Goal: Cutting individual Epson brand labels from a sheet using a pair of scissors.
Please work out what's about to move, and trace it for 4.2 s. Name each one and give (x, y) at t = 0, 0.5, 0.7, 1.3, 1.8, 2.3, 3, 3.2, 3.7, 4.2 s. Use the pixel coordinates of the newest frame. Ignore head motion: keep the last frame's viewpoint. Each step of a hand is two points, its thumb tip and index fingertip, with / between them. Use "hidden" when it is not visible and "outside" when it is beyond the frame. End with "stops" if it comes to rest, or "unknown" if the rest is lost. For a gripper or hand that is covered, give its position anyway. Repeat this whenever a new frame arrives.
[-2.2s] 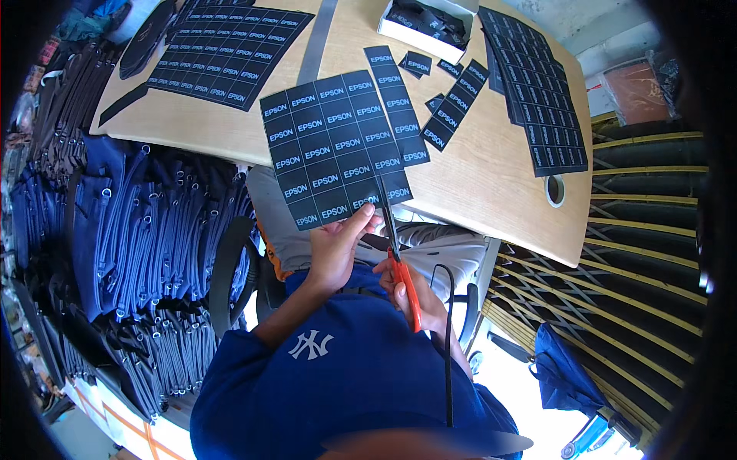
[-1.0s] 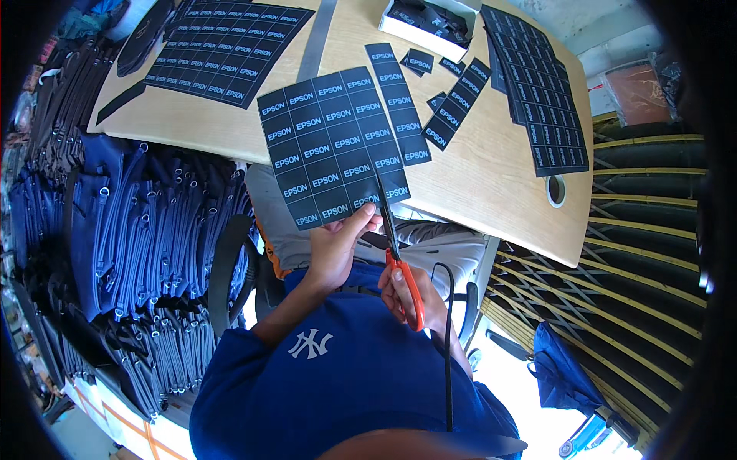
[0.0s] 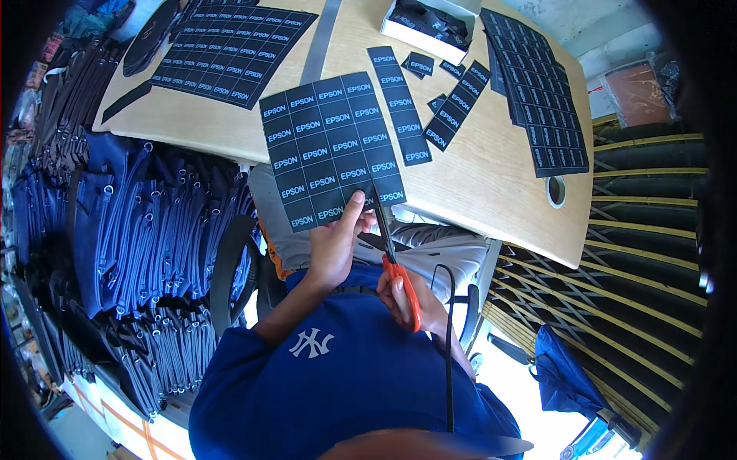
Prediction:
orange-handled scissors: (391, 260) (396, 252) (396, 248) (396, 248) (395, 248) (407, 254) (411, 254) stops
black Epson label sheet: (332, 151) (348, 160) (350, 162) (347, 162) (348, 164) (350, 163) (359, 173) (357, 171) (368, 176) (363, 169)
left hand: (359, 198)/(362, 195) (369, 210)/(372, 210) (372, 214)/(374, 212) (371, 214)/(372, 212) (370, 218)/(371, 215) (288, 199)/(315, 190) (353, 208)/(353, 195) (355, 201)/(353, 188) (357, 205)/(355, 183) (352, 202)/(347, 180)
right hand: (393, 277)/(383, 294) (402, 270)/(379, 283) (402, 263)/(379, 282) (394, 258)/(388, 288) (392, 259)/(387, 291) (405, 264)/(405, 292) (416, 275)/(399, 287) (422, 278)/(402, 290) stops

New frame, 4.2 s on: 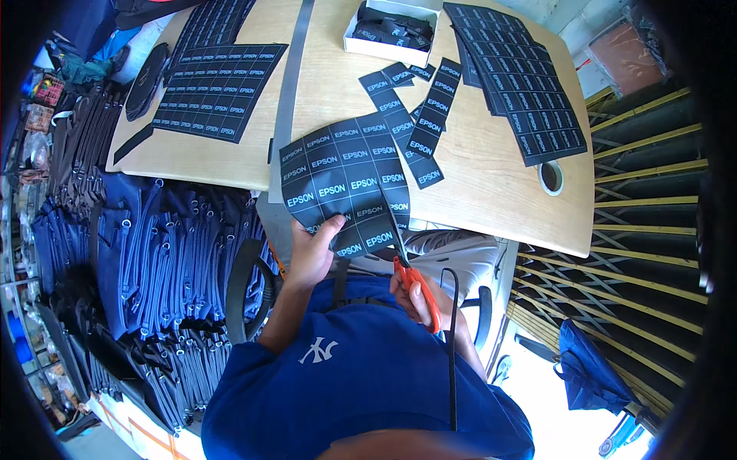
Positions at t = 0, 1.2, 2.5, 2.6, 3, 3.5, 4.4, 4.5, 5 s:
orange-handled scissors: (405, 264) (404, 253) (408, 258) (410, 263) (423, 271) (430, 285) (426, 280) (426, 280) (422, 270)
black Epson label sheet: (347, 184) (355, 199) (353, 200) (350, 200) (354, 210) (351, 212) (371, 213) (371, 213) (366, 208)
left hand: (340, 216)/(333, 196) (347, 235)/(336, 204) (312, 224)/(333, 206) (297, 215)/(322, 204) (299, 207)/(320, 199) (330, 222)/(320, 189) (361, 241)/(354, 216) (361, 241)/(354, 215) (356, 235)/(348, 209)
right hand: (412, 285)/(397, 294) (411, 272)/(386, 279) (404, 269)/(408, 296) (408, 273)/(412, 299) (417, 289)/(424, 302) (430, 307)/(431, 308) (440, 312)/(410, 298) (440, 310)/(410, 299) (433, 290)/(414, 301)

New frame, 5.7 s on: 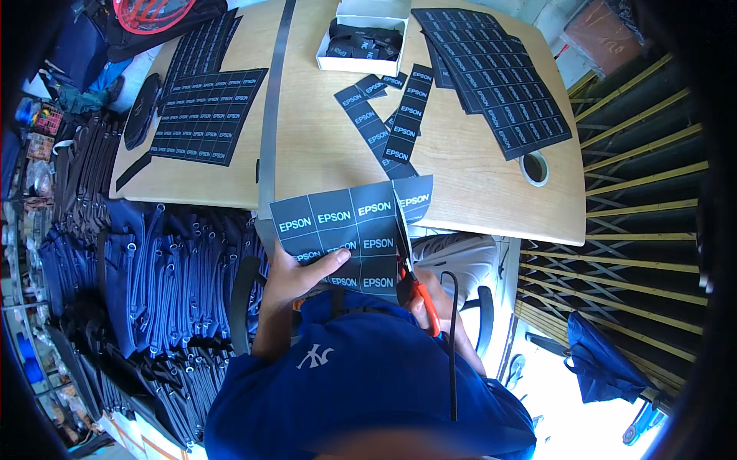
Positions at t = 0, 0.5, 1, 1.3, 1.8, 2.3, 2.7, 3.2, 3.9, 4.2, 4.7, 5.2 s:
orange-handled scissors: (412, 274) (408, 265) (395, 227) (376, 182) (342, 82) (381, 93) (371, 112) (333, 150) (398, 271) (406, 286) (392, 282) (379, 275)
black Epson label sheet: (350, 235) (352, 234) (327, 196) (295, 143) (282, 64) (283, 128) (308, 146) (298, 181) (313, 180) (313, 178) (312, 180) (312, 185)
black Epson label strip: (415, 200) (414, 196) (401, 153) (382, 97) (342, 41) (348, 93) stops
left hand: (344, 253)/(330, 221) (348, 253)/(335, 223) (321, 211)/(309, 179) (290, 160)/(277, 125) (274, 68)/(274, 53) (271, 123)/(269, 108) (297, 162)/(297, 146) (298, 221)/(293, 218) (331, 234)/(333, 231) (342, 233)/(348, 227) (340, 232)/(343, 232) (340, 239)/(345, 236)
right hand: (415, 306)/(402, 292) (404, 291)/(400, 290) (380, 248)/(386, 261) (369, 200)/(373, 231) (338, 79)/(350, 129) (367, 111)/(351, 130) (337, 139)/(353, 150) (312, 188)/(342, 174) (399, 305)/(389, 284) (402, 318)/(404, 300) (388, 303)/(387, 295) (381, 298)/(374, 298)

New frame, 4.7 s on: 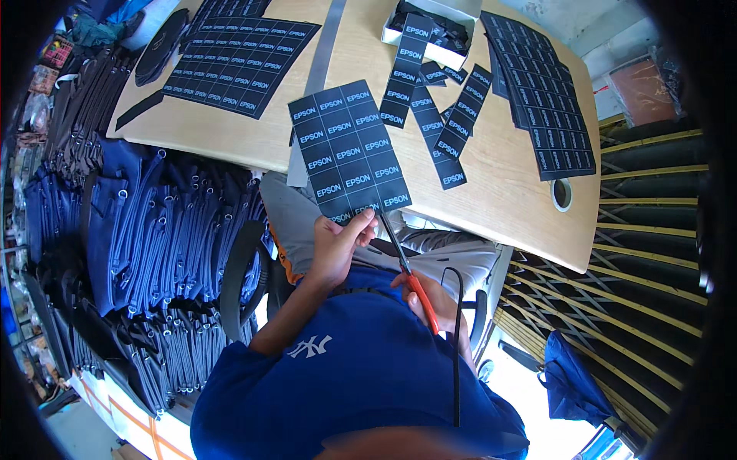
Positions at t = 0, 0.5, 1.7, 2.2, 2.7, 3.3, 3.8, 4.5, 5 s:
orange-handled scissors: (409, 274) (400, 265) (399, 262) (397, 263) (395, 264) (398, 267) (407, 273) (425, 272) (428, 274)
black Epson label sheet: (348, 153) (348, 158) (347, 158) (346, 158) (347, 156) (347, 155) (350, 172) (395, 189) (403, 203)
left hand: (368, 214)/(371, 214) (368, 221)/(372, 219) (369, 221)/(373, 221) (368, 220)/(373, 221) (366, 217)/(371, 221) (340, 188)/(351, 185) (363, 197)/(363, 187) (394, 212)/(391, 205) (402, 223)/(399, 213)
right hand: (405, 295)/(398, 285) (404, 290)/(387, 287) (408, 291)/(383, 282) (398, 276)/(388, 295) (392, 277)/(393, 303) (399, 280)/(397, 303) (416, 292)/(401, 302) (437, 305)/(409, 300) (438, 304)/(410, 297)

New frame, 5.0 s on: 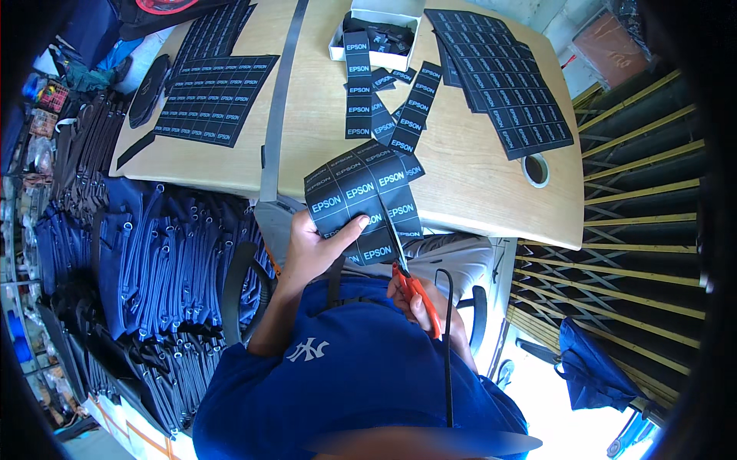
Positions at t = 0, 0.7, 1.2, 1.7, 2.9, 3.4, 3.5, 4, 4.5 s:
black Epson label sheet: (363, 202) (361, 204) (356, 205) (354, 212) (354, 213) (351, 216) (354, 213) (351, 212) (361, 215)
left hand: (364, 222)/(361, 212) (363, 225)/(362, 214) (359, 223)/(357, 212) (339, 198)/(344, 183) (364, 209)/(359, 191) (358, 206)/(356, 194) (354, 205)/(353, 194) (351, 193)/(352, 187) (369, 212)/(366, 201)
right hand: (413, 297)/(393, 296) (402, 292)/(388, 301) (398, 291)/(394, 309) (397, 299)/(405, 308) (410, 295)/(400, 295) (402, 286)/(403, 301) (402, 286)/(404, 300) (409, 295)/(396, 292) (413, 298)/(392, 289)

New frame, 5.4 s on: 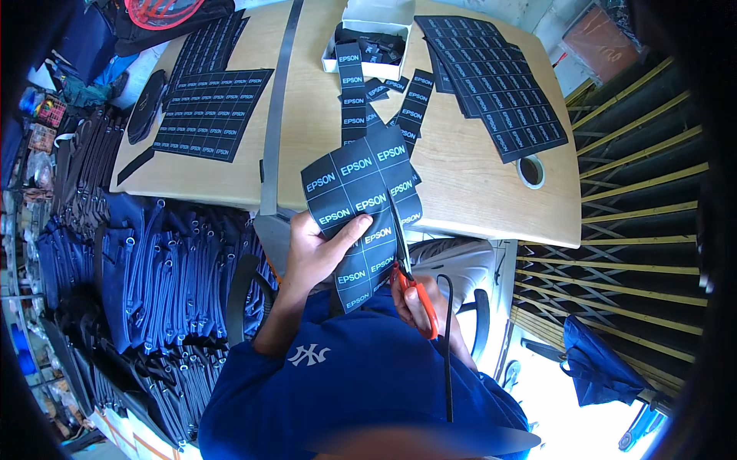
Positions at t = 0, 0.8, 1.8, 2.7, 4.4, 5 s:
orange-handled scissors: (405, 269) (407, 279) (409, 275) (408, 279) (397, 223) (407, 152)
black Epson label sheet: (362, 222) (358, 231) hidden (359, 235) (352, 198) (330, 150)
black Epson label strip: hidden hidden hidden (407, 182) (402, 147) (384, 141)
left hand: (366, 219)/(364, 210) (357, 204)/(356, 196) unknown
right hand: (409, 291)/(403, 306) (415, 309)/(407, 303) (419, 298)/(406, 304) (408, 309)/(382, 285) (386, 240)/(388, 258) (411, 158)/(388, 195)

